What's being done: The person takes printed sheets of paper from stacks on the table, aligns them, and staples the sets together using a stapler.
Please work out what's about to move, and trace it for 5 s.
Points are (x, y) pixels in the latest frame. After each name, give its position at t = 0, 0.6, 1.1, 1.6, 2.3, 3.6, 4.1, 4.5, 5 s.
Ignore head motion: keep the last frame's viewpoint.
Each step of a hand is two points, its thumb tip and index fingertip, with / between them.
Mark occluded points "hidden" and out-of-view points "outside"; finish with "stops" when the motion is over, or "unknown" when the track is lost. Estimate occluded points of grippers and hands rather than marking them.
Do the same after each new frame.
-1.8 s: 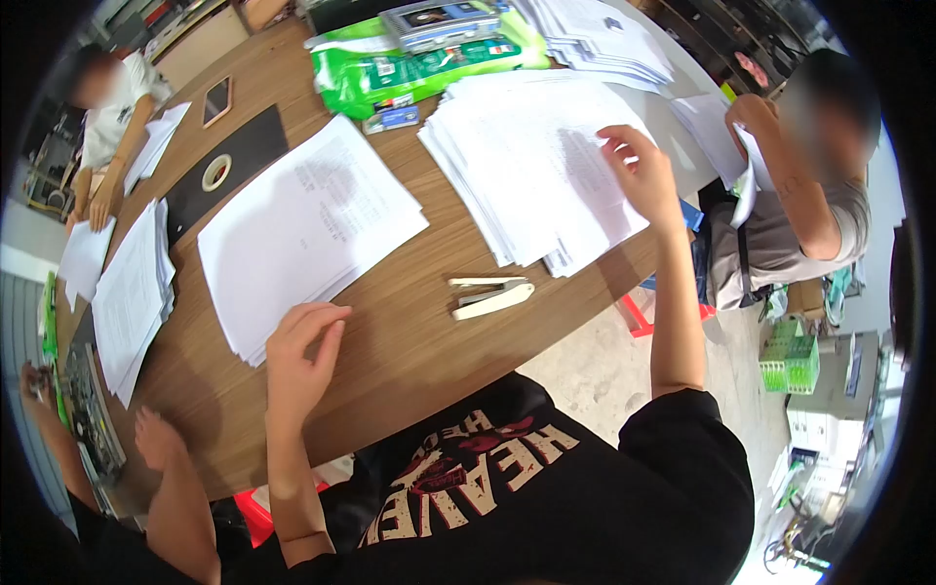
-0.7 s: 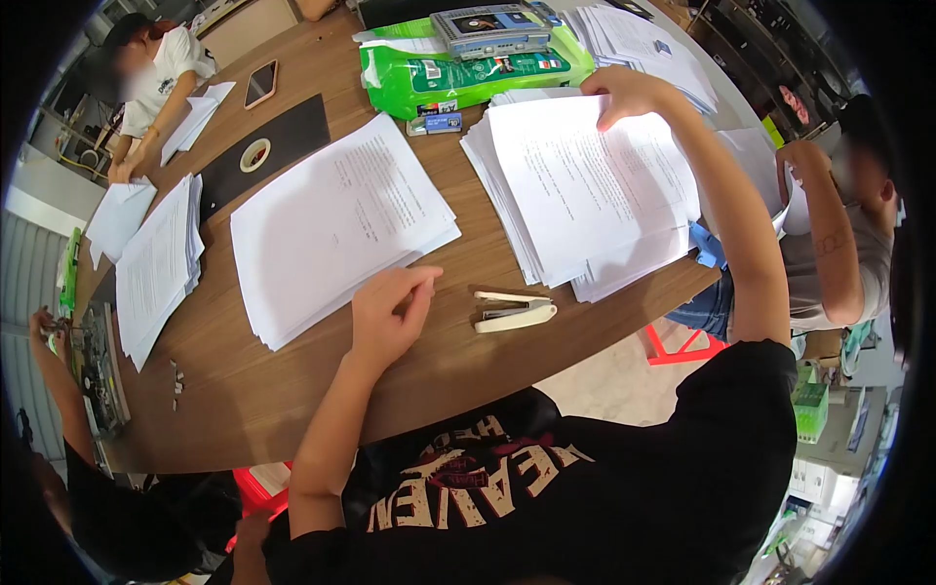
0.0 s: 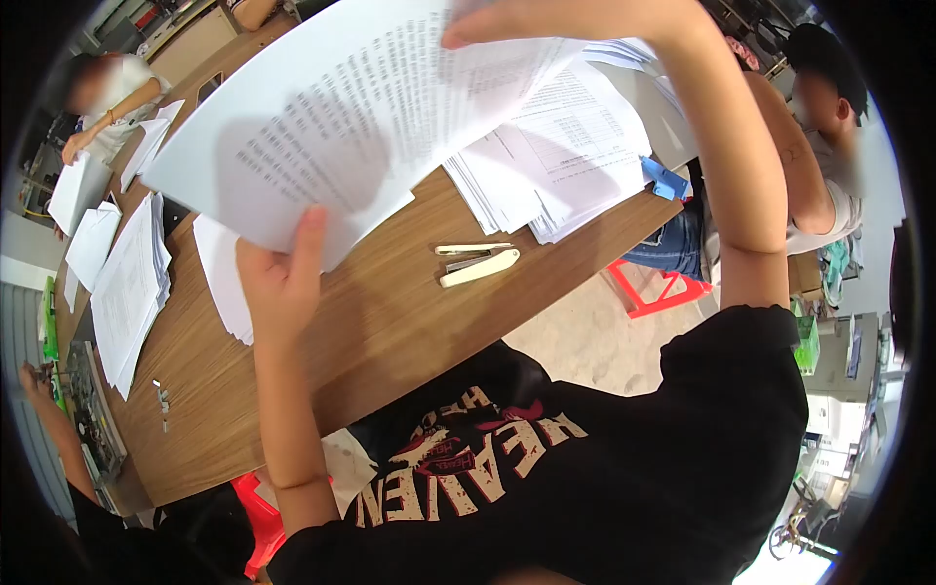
set of printed white sheets: (366, 117) (314, 253) (312, 274) (319, 275) (313, 300) (302, 278) (314, 301) (320, 328) (274, 296)
left hand: (319, 218)/(314, 192) (225, 381)/(213, 364) (277, 417)/(266, 398) (290, 416)/(280, 401) (258, 417)/(249, 403) (291, 421)/(279, 408) (293, 428)/(282, 409) (286, 415)/(279, 403) (154, 480)/(176, 380)
right hand: (481, 33)/outside (423, 256)/(392, 205) (406, 308)/(398, 291) (409, 311)/(405, 304) (389, 245)/(377, 222) (405, 316)/(384, 307) (408, 329)/(387, 292) (410, 310)/(388, 293) (334, 180)/(326, 159)

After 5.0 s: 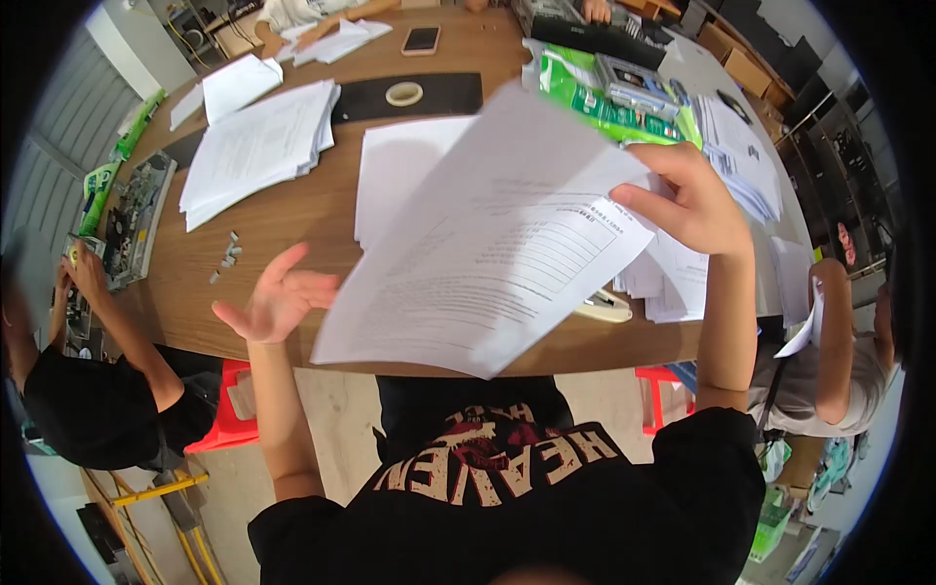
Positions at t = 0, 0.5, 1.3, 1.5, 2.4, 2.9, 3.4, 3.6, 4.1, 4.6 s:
set of printed white sheets: (490, 234) (464, 188) (476, 224) (485, 192) (421, 253) (483, 286) (503, 275) (508, 271) (510, 271) (495, 275)
left hand: (203, 313)/(306, 242) (371, 220)/(377, 195) (425, 307)/(423, 278) (440, 313)/(433, 279) (321, 279)/(333, 262) (419, 269)/(431, 262) (517, 235)/(526, 228) (501, 236)/(525, 227) (501, 241)/(526, 228) (507, 229)/(514, 226)
right hand: (620, 193)/(616, 175) (635, 151)/(612, 77) (528, 284)/(524, 265) (523, 303)/(517, 267) (623, 267)/(560, 190) (554, 221)/(554, 213) (556, 237)/(554, 223) (559, 239)/(551, 225) (541, 249)/(550, 231) (591, 324)/(601, 281)

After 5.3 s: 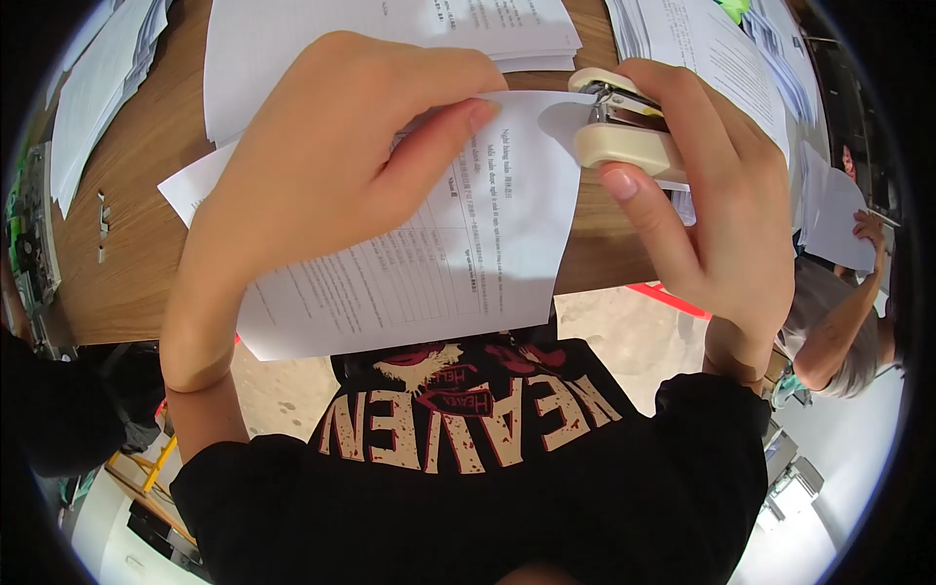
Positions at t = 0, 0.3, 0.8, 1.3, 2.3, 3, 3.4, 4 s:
set of printed white sheets: (409, 241) (408, 244) (411, 246) (393, 227) (377, 234) (364, 191) (362, 197) (358, 228)
cream stapler: (632, 129) (622, 134) (619, 131) (613, 148) (610, 161) (610, 161) (584, 154) (567, 130)
left hand: (470, 112)/(475, 104) (475, 117)/(483, 106) (482, 118)/(486, 105) (447, 97)/(444, 87) (442, 105)/(454, 93) (458, 65)/(437, 57) (439, 60)/(421, 60) (468, 127)/(439, 120)
right hand: (608, 166)/(614, 72) (582, 172)/(598, 87) (577, 169)/(598, 95) (586, 171)/(608, 126) (552, 134)/(562, 90) (525, 114)/(539, 19) (592, 185)/(640, 114) (586, 184)/(610, 109)

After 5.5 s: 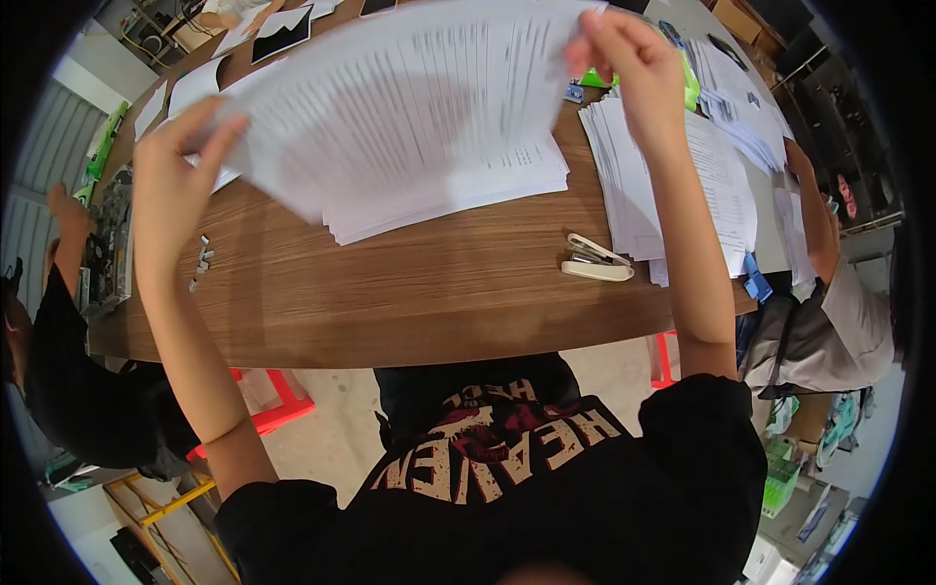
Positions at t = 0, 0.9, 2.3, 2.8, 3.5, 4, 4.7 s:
set of printed white sheets: (402, 110) (453, 134) stops
set of printed white sheets: (702, 183) (702, 183) (684, 201) (694, 190) (680, 106) (488, 255) (485, 214)
left hand: (239, 126)/(234, 111) (364, 216)/(395, 182) (684, 172)/(667, 159) (676, 172)/(669, 160) (611, 99)/(627, 73) (421, 212)/(429, 190) (394, 235)/(408, 198)
right hand: (582, 29)/(566, 44) (661, 196)/(646, 173) (735, 173)/(737, 174) (752, 159)/(742, 151) (804, 125)/(817, 67) (541, 350)/(523, 348) (581, 198)/(578, 163)

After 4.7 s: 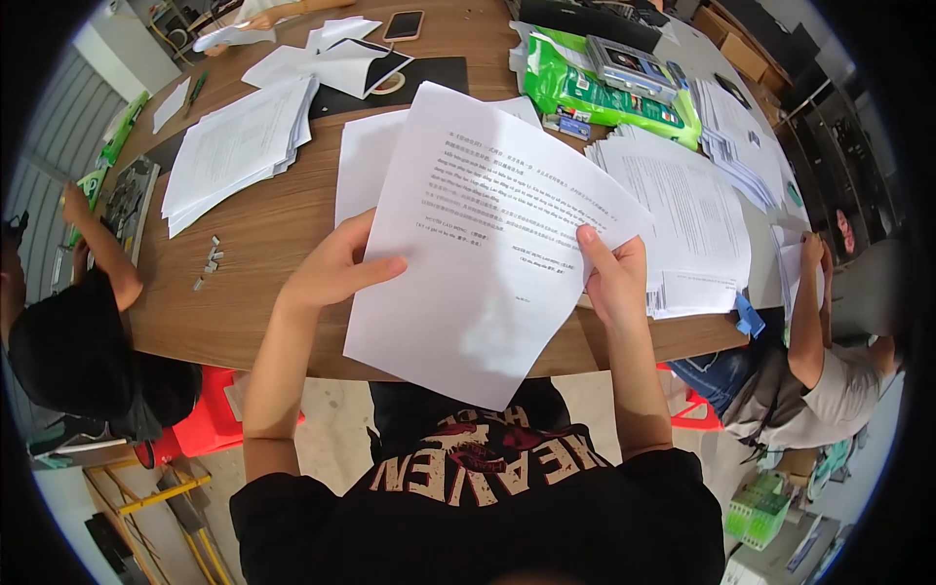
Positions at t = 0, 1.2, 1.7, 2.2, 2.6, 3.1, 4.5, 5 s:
set of printed white sheets: (490, 241) (446, 303) (471, 293) (464, 279) (449, 232) (434, 236) (433, 286) (456, 284)
left hand: (406, 254)/(421, 221) (496, 226)/(485, 220) (513, 215)/(516, 209) (368, 186)/(352, 115) (344, 298)/(348, 267) (345, 340)/(342, 320) (302, 231)/(295, 190) (497, 212)/(501, 207)
right hand: (581, 231)/(580, 198) (518, 289)/(510, 266) (545, 227)/(544, 227) (556, 247)/(554, 233) (570, 239)/(574, 222) (542, 309)/(539, 281) (514, 338)/(509, 323) (519, 340)/(512, 323)

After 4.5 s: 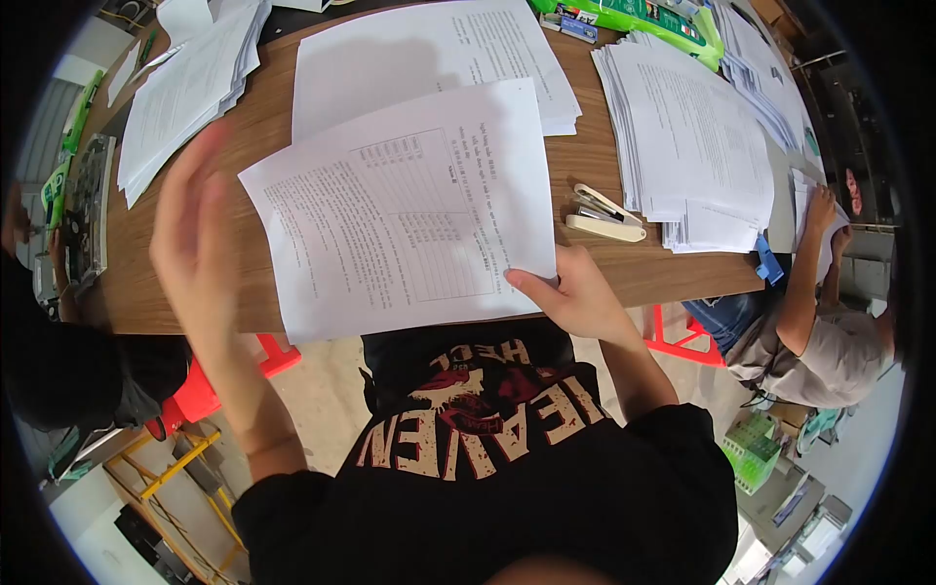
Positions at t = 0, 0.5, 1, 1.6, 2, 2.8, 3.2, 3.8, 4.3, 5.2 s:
set of printed white sheets: (409, 216) (431, 219) (436, 216) (437, 225) (436, 226) (435, 254) (434, 267) (434, 269) (440, 265) (440, 256)
cream stapler: (605, 216) (605, 216) (605, 216) (605, 216) (605, 216) (626, 190) (593, 185) (585, 181) (581, 172) (581, 220)
left hand: (227, 177)/(214, 128) (488, 117)/(494, 111) (494, 120)/(501, 111) (499, 131)/(511, 121) (498, 131)/(505, 120) (495, 156)/(521, 147) (503, 165)/(533, 154) (510, 163)/(523, 153) (518, 158)/(535, 141) (513, 159)/(508, 150)
right hand: (515, 276)/(507, 257) (520, 278)/(512, 256) (592, 234)/(613, 183) (561, 169)/(580, 136) (536, 201)/(568, 133) (616, 220)/(628, 162) (576, 218)/(607, 150) (563, 218)/(601, 157) (569, 201)/(600, 151) (546, 192)/(557, 153)

